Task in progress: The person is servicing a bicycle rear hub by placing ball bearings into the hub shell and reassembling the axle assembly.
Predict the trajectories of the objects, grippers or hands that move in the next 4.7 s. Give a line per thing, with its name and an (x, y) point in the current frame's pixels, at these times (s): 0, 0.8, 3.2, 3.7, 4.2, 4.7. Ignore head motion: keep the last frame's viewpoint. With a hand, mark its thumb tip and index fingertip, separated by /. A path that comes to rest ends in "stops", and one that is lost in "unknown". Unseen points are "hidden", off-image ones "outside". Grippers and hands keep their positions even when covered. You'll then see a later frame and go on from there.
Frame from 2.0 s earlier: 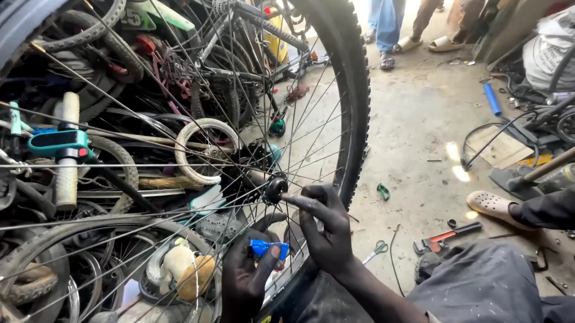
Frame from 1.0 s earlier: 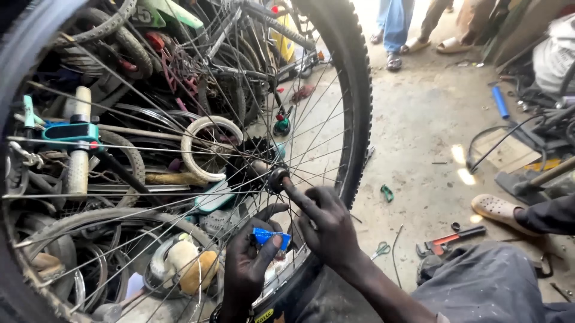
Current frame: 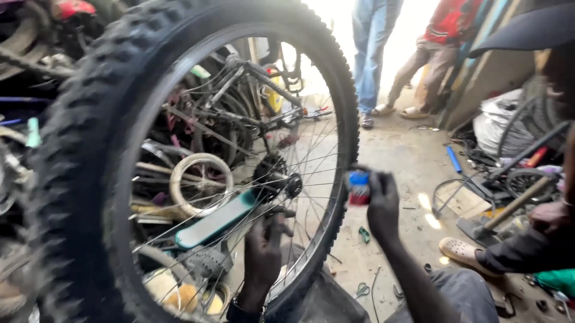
bicycle rear wheel with knobby tire: (279, 181) (252, 205) (286, 210) (282, 217) (261, 209) (263, 216)
blue and red ball bearing packet: (358, 188) (375, 189) (335, 181) (319, 192) (298, 197) (302, 202)
left hand: (281, 219)/(290, 214) (202, 211)/(219, 225) unknown
right hand: (375, 177)/(368, 181) (396, 167)/(396, 164) (336, 156)/(331, 159) (318, 173)/(311, 170) (298, 180)/(294, 178) (305, 184)/(301, 185)

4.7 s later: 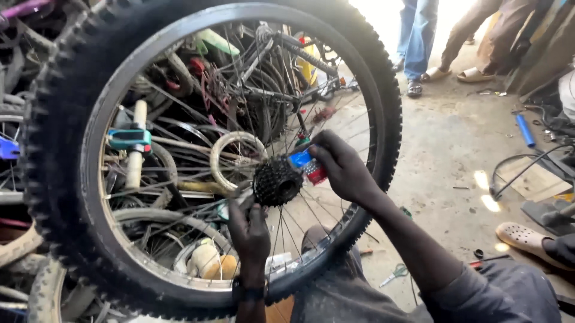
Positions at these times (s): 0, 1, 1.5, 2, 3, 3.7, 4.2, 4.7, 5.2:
bicycle rear wheel with knobby tire: (270, 179) (287, 166) (296, 166) (299, 164) (301, 167) (306, 164) (310, 165) stops
blue and red ball bearing packet: (308, 166) (295, 209) (293, 209) (291, 213) (302, 212) (311, 216) (320, 221) (321, 225) (318, 226)
left hand: (257, 206)/(248, 181) (290, 224)/(283, 219) (299, 220)/(298, 210) (299, 220)/(298, 220) (312, 217)/(309, 209) (324, 210)/(313, 208) (329, 222)/(313, 221) (331, 226)/(317, 221) (327, 227)/(315, 219)
right hand: (310, 147)/(308, 149) (314, 198)/(309, 196) (308, 216)/(306, 197) (304, 225)/(303, 204) (314, 224)/(313, 209) (329, 211)/(323, 208) (341, 225)/(335, 222) (342, 225)/(331, 222) (337, 230)/(328, 232)

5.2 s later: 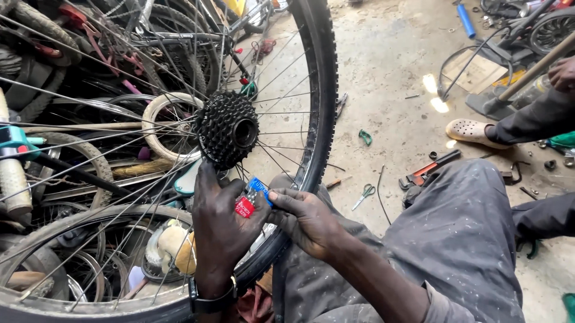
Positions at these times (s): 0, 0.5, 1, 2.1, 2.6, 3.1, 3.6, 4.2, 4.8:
bicycle rear wheel with knobby tire: (221, 129) (222, 127) (222, 129) (225, 127) (232, 128) (234, 130) (227, 129) (211, 130) (215, 132)
blue and red ball bearing packet: (252, 197) (253, 197) (253, 200) (261, 199) (267, 200) (268, 198) (263, 195) (264, 181) (265, 186)
left hand: (261, 197)/(246, 191) (264, 199)/(247, 194) (263, 199)/(249, 193) (269, 198)/(250, 200) (272, 201)/(254, 195) (273, 202)/(255, 195) (275, 200)/(250, 194) (265, 198)/(240, 186) (270, 199)/(247, 195)
right hand: (277, 194)/(269, 199) (275, 197)/(271, 201) (287, 192)/(274, 198) (284, 202)/(280, 200) (288, 201)/(283, 197) (285, 203)/(279, 196) (287, 197)/(279, 193) (287, 189)/(283, 183) (280, 197)/(277, 189)

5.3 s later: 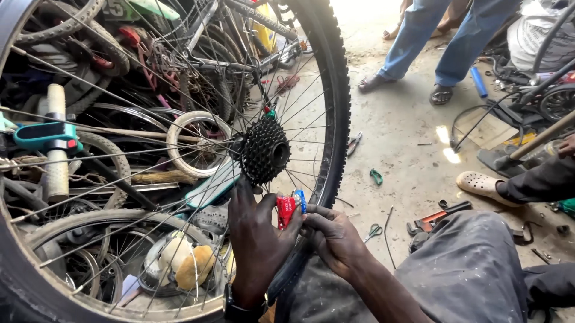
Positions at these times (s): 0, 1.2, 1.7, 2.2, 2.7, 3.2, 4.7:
bicycle rear wheel with knobby tire: (258, 149) hidden hidden (263, 165) (266, 149) (272, 151) (278, 150)
blue and red ball bearing packet: (291, 207) hidden hidden (296, 228) (300, 211) (305, 215) (309, 215)

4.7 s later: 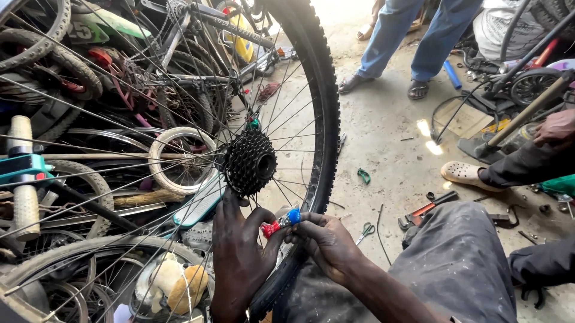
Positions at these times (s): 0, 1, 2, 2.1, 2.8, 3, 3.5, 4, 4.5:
bicycle rear wheel with knobby tire: (243, 161) (226, 175) (231, 165) (234, 165) (232, 158) stops
blue and red ball bearing packet: (281, 222) (263, 240) (266, 233) (265, 232) (259, 218) stops
left hand: (284, 232)/(267, 223) (271, 250)/(255, 243) (275, 237)/(255, 228) (276, 236)/(259, 221) (262, 217)/(253, 211) stops
right hand: (296, 222)/(287, 218) (282, 243)/(274, 237) (291, 226)/(285, 221) (288, 224)/(283, 221) (316, 210)/(290, 210) (318, 214)/(291, 211) (316, 215)/(289, 210) (319, 215)/(291, 210) (280, 215)/(273, 207)

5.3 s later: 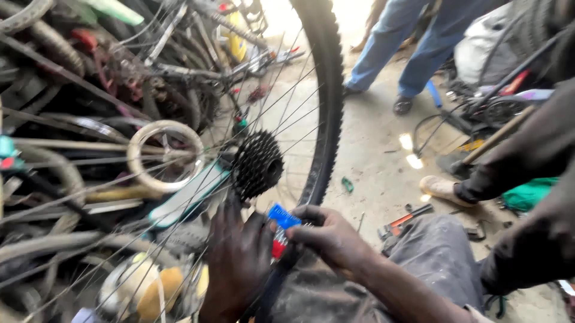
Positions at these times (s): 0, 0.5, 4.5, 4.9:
bicycle rear wheel with knobby tire: (251, 163) (270, 166) hidden (169, 199)
blue and red ball bearing packet: (282, 229) (299, 234) (346, 253) (357, 261)
left hand: (275, 228)/(266, 222) (289, 227)/(276, 224) unknown
right hand: (293, 234)/(287, 221) (306, 238)/(301, 232) (354, 249)/(354, 250) (369, 199)/(365, 197)

